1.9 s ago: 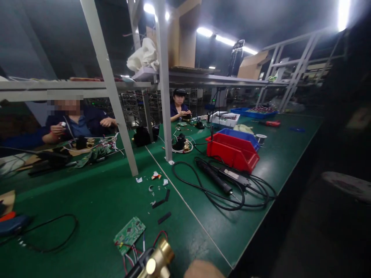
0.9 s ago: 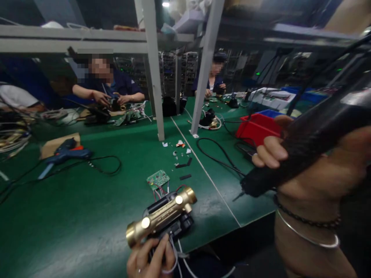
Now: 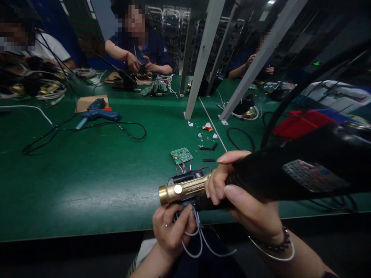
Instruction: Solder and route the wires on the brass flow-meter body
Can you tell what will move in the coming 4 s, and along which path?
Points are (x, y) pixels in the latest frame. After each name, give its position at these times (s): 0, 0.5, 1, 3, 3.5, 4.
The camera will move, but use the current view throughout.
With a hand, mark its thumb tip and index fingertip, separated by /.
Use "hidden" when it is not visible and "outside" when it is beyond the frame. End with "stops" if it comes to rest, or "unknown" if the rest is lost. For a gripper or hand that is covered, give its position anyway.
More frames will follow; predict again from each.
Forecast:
black electric screwdriver: (284, 171) (269, 171) (256, 168) (283, 192) (284, 193) outside
brass flow meter with black housing and wires: (188, 188) (188, 189) (187, 191) (197, 189) (194, 188) (193, 189)
left hand: (187, 211)/(189, 207) (187, 212)/(190, 208) (188, 212)/(191, 209) (186, 224)/(187, 222) (189, 207)/(187, 208) (186, 211)/(185, 205)
right hand: (226, 187)/(221, 163) (222, 187)/(220, 164) (208, 190)/(215, 175) (274, 182)/(263, 177) (280, 182)/(267, 176) outside/(347, 176)

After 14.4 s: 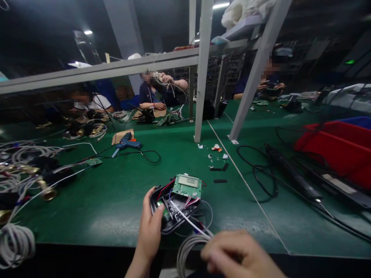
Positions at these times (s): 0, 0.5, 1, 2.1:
brass flow meter with black housing and wires: (175, 207) (182, 209) (196, 211) (196, 209)
left hand: (159, 200)/(154, 188) (170, 204)/(165, 184) (179, 207)/(178, 194) (167, 198)/(166, 191)
right hand: (204, 246)/(199, 244) (191, 207)/(191, 207) (204, 186)/(205, 183) (205, 221)/(197, 203)

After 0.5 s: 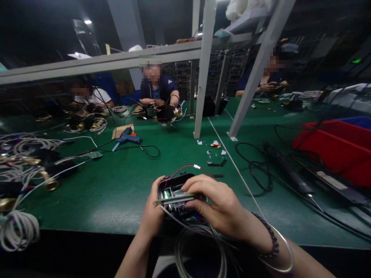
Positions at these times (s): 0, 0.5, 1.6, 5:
brass flow meter with black housing and wires: (180, 201) (192, 202) stops
left hand: (168, 197)/(164, 178) (177, 199)/(176, 187) (166, 190)/(165, 184) (175, 237)/(177, 196)
right hand: (188, 198)/(188, 198) (200, 177)/(202, 175) (202, 213)/(194, 196) (206, 223)/(197, 218)

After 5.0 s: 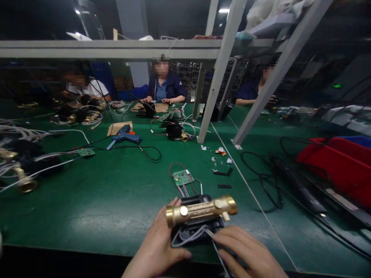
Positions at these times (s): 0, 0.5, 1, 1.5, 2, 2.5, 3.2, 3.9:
left hand: (178, 257)/(182, 207) (185, 242)/(183, 204) (186, 237)/(186, 205) (190, 239)/(184, 204) (188, 241)/(184, 204) (193, 238)/(180, 201) (194, 240)/(180, 201) (188, 234)/(177, 200)
right hand: (224, 248)/(212, 240) (208, 238)/(201, 235) (195, 240)/(187, 239) (205, 256)/(196, 249) (210, 260)/(199, 259) (211, 241)/(200, 229) (204, 241)/(195, 242) (232, 244)/(224, 252)

